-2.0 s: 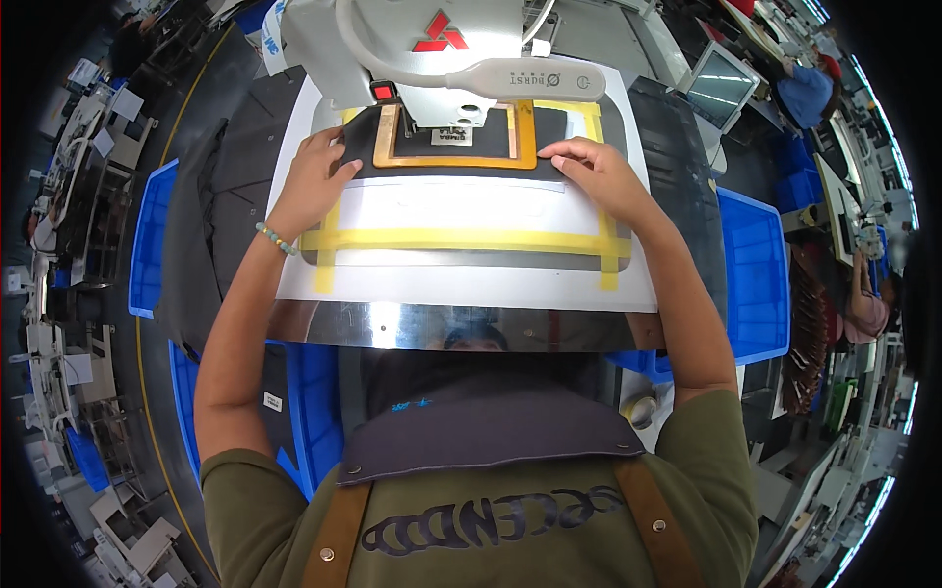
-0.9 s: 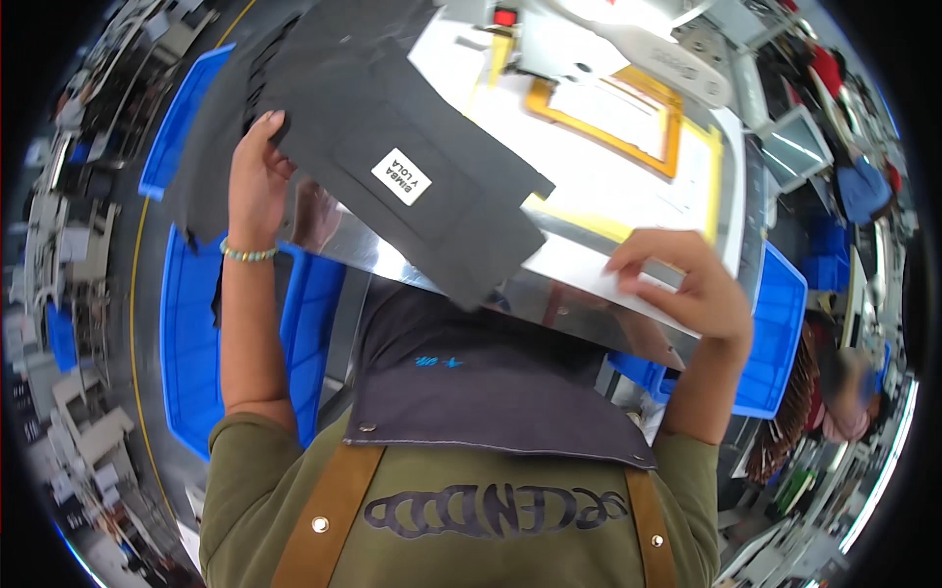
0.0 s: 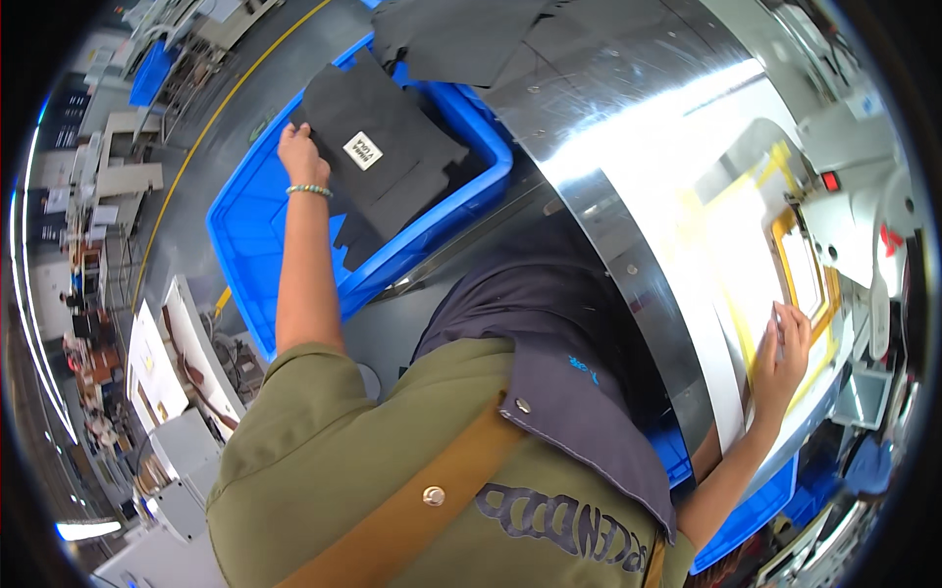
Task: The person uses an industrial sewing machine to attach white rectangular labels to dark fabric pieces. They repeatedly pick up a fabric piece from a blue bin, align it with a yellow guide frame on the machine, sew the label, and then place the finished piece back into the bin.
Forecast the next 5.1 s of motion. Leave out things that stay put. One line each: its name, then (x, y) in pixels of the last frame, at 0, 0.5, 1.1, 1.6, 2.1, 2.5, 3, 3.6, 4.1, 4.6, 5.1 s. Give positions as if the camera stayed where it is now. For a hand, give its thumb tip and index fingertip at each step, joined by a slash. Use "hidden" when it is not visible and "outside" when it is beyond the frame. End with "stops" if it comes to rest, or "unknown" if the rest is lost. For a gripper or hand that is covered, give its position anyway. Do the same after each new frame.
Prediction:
dark fabric panel with white label: (377, 150) (406, 172) (387, 171) (387, 171) hidden hidden hidden hidden hidden hidden hidden
left hand: (308, 119)/(306, 112) (341, 153)/(336, 148) (697, 265)/(707, 264) (786, 342)/(786, 329) (756, 292)/(761, 279) (747, 271)/(745, 269) (751, 301)/(755, 302) (724, 251)/(740, 219) stops
right hand: (777, 327)/(779, 309) (778, 319)/(784, 303) (773, 310)/(779, 297) (802, 321)/(802, 312) (763, 326)/(766, 318) (774, 329)/(777, 318) (757, 324)/(758, 317) (776, 264)/(776, 255) (763, 255)/(771, 243) (789, 323)/(783, 323) (799, 313)/(790, 319)

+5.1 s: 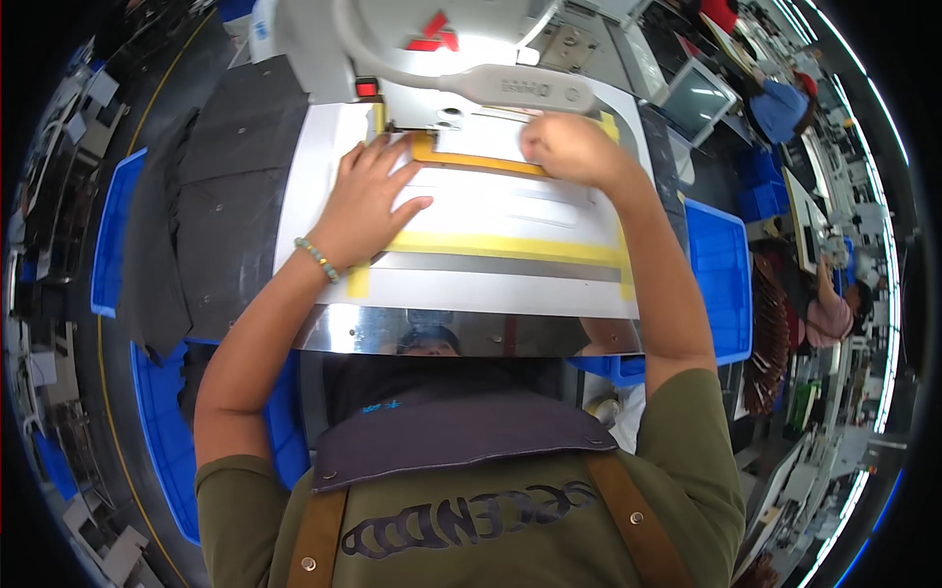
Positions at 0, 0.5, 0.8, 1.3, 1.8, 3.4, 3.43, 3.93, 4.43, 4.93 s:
dark fabric panel: (228, 184) (149, 229) (157, 211) (192, 195) (265, 174) (490, 142) stops
left hand: (422, 201)/(413, 165) (188, 179)/(178, 173) (162, 198)/(160, 196) (195, 168)/(193, 168) (270, 238)/(268, 235) (381, 182)/(387, 172) (381, 183)/(387, 173) (380, 183)/(385, 174) (329, 192)/(338, 173) (376, 215)/(384, 173)
right hand: (540, 143)/(541, 155) (596, 162)/(583, 160) (578, 165)/(567, 162) (500, 208)/(481, 198) (377, 213)/(371, 207) (591, 205)/(586, 199) (591, 206)/(586, 200) (590, 209)/(586, 206) (589, 224)/(586, 191) (583, 233)/(585, 199)

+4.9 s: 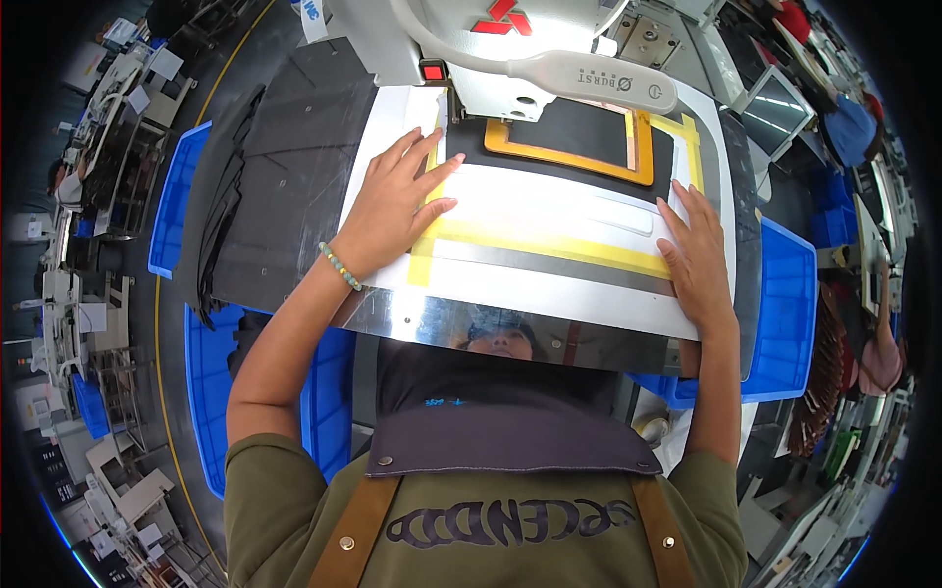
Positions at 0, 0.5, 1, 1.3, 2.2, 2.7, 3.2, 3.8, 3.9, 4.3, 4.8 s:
left hand: (447, 200)/(456, 158) (442, 207)/(450, 154) (426, 198)/(438, 153) (421, 187)/(432, 152) (390, 168)/(406, 147) (410, 169)/(425, 145) (429, 138)/(432, 110) (415, 131)/(423, 106) (413, 132)/(421, 106) (377, 112)/(378, 92) (387, 126)/(399, 110)
right hand: (658, 240)/(662, 204) (649, 242)/(660, 198) (650, 236)/(664, 196) (807, 280)/(814, 273) (722, 298)/(726, 293) (722, 289)/(726, 282) (713, 292)/(732, 271) (701, 354)/(717, 309) (704, 359)/(724, 312) (741, 346)/(760, 326) (704, 364)/(710, 360)

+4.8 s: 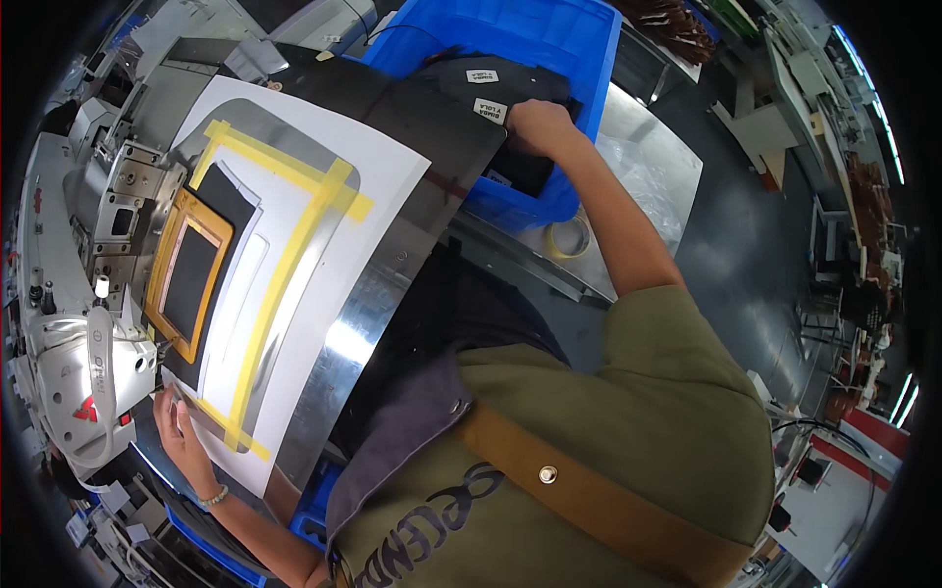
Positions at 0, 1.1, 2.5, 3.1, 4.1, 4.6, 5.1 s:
small dark patch with white label: (490, 112) (233, 211) (205, 272) (203, 269) (199, 263) (198, 260) (207, 263)
left hand: (177, 403)/(169, 385) (183, 333)/(174, 323) (188, 340)/(179, 315) (183, 328)/(178, 320) (182, 328)/(175, 318) (187, 328)/(173, 315) (176, 338)/(167, 324)
right hand: (518, 144)/(520, 134) (208, 181)/(201, 174) (193, 276)/(190, 284) (192, 284)/(187, 288) (205, 294)/(201, 315) (197, 289)/(192, 304) (195, 293)/(188, 303)

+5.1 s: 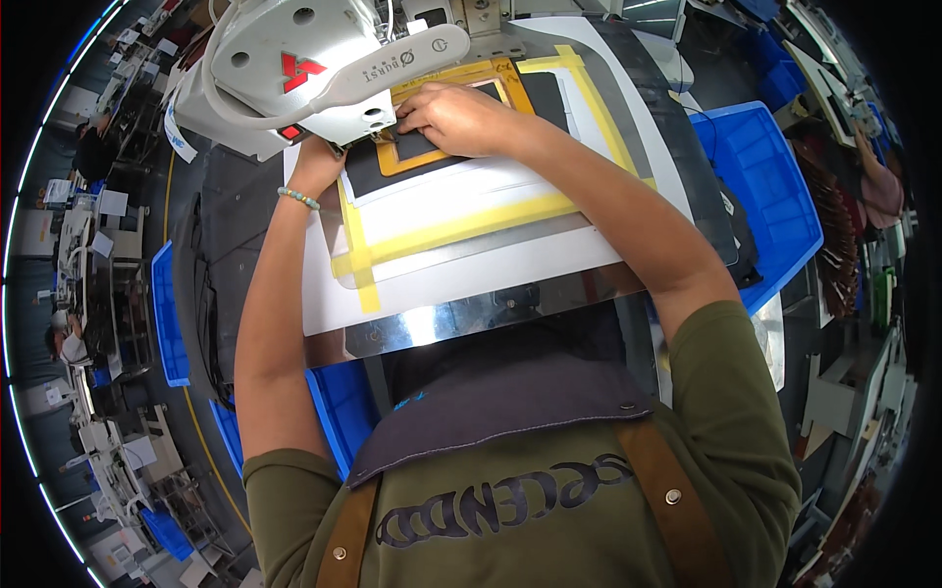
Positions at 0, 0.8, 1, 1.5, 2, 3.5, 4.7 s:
dark fabric panel: (449, 125) (460, 159) (460, 159) (458, 159) (454, 161) (381, 180) (373, 175)
small dark patch with white label: (447, 121) (459, 155) (460, 156) (460, 157) (455, 159) (385, 176) (374, 172)
left hand: (344, 141)/(347, 125) (339, 180)/(344, 165) (395, 193)/(404, 175) (455, 194)/(464, 162) (463, 192)/(468, 161) (406, 202)/(408, 172) (403, 202)/(420, 184)
right hand: (424, 128)/(404, 128) (509, 128)/(482, 127) (538, 138)/(513, 126) (529, 149)/(510, 135) (520, 145)/(502, 133) (480, 156)/(467, 148) (464, 203)/(431, 194)

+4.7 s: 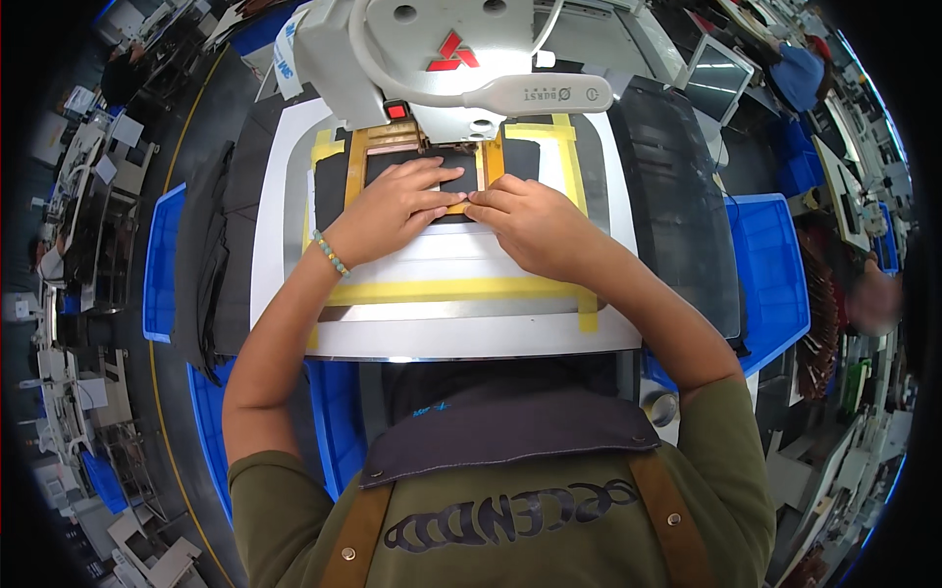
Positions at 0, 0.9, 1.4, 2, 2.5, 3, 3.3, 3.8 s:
dark fabric panel: (419, 176) (422, 145) (413, 152) (455, 148) (517, 142) (382, 270) (222, 370) (290, 399)
small dark patch with white label: (421, 173) (422, 140) (411, 149) (455, 144) (516, 139) (351, 273) (208, 381) (286, 411)
left hand: (440, 211)/(461, 197) (411, 157)/(440, 152) (328, 145)/(321, 138) (394, 199)/(401, 202) (557, 213)/(582, 229) (346, 272)/(335, 251) (200, 396)/(198, 391) (245, 414)/(242, 432)
right hand: (502, 228)/(473, 210) (540, 141)/(530, 125) (508, 146)/(495, 136) (550, 167)/(546, 164) (612, 169)/(602, 167) (604, 182)/(590, 169) (575, 191)/(568, 180) (574, 196)/(569, 180)

